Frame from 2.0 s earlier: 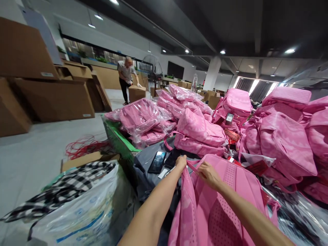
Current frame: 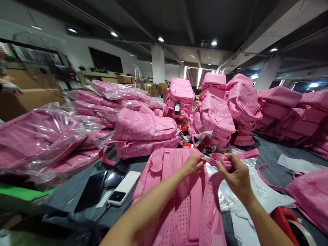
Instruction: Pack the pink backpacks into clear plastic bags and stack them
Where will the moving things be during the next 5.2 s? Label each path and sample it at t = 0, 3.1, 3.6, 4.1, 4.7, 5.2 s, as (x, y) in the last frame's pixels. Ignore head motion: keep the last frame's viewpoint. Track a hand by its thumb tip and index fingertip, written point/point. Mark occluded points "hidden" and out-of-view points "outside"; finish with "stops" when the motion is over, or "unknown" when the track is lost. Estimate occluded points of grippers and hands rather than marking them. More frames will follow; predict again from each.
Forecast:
pink backpack: (177, 202) (199, 169) (191, 185) (180, 207) (180, 193) (181, 195)

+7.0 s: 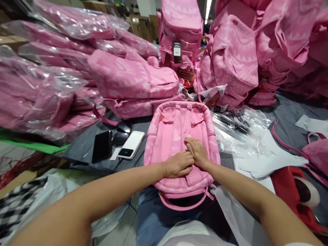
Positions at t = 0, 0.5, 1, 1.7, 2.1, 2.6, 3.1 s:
pink backpack: (182, 149) (183, 154) (183, 164) (185, 155) stops
clear plastic bag: (238, 133) (238, 133) (238, 133) (238, 133) (238, 137) (242, 139) (227, 156)
left hand: (194, 173)/(192, 174) (189, 161)/(195, 153) (196, 181)/(198, 158) (202, 151)/(199, 135) (199, 151)/(197, 136) (199, 150)/(197, 135) (204, 152)/(204, 152)
right hand: (189, 144)/(183, 142) (180, 186)/(178, 186) (189, 163)/(185, 161) (213, 132)/(210, 126) (221, 124)/(223, 126) (257, 101)/(250, 111) (253, 177)/(247, 177)

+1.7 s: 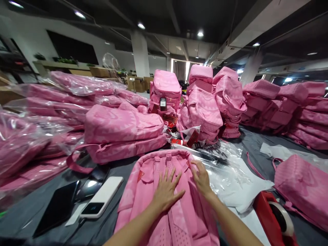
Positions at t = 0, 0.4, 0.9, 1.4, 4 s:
clear plastic bag: (225, 171) (218, 168) (216, 169) (204, 188) (175, 139)
left hand: (186, 190)/(182, 172) (183, 191)/(180, 174) (183, 190)/(180, 172) (186, 190)/(186, 190) (134, 147)/(128, 152)
right hand: (194, 167)/(191, 161) (202, 158)/(205, 159) (218, 138)/(218, 145) (229, 206)/(227, 209) (197, 157)/(195, 159)

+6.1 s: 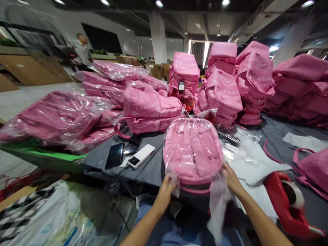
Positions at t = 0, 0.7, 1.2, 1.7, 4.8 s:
pink backpack: (193, 152) (199, 157) stops
clear plastic bag: (194, 156) (181, 168) (184, 170) (182, 168) (197, 168)
left hand: (176, 177)/(174, 175) (210, 205)/(205, 198) (213, 210)/(209, 210) (228, 214)/(226, 212) (206, 185)/(212, 174)
right hand: (221, 171)/(219, 171) (212, 198)/(222, 190) (238, 225)/(237, 208) (228, 234)/(235, 208) (241, 215)/(245, 213)

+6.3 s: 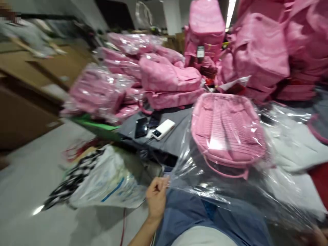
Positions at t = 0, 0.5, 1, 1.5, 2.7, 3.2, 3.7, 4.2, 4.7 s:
clear plastic bag: (225, 156) (224, 150) (221, 153) (223, 154) (222, 142) (223, 139) (219, 138) stops
left hand: (166, 178)/(158, 193) (183, 163)/(182, 167) (168, 163)/(166, 153) (166, 169)/(165, 157) (216, 165)/(212, 164) (215, 155)/(209, 156) (217, 153)/(209, 157) stops

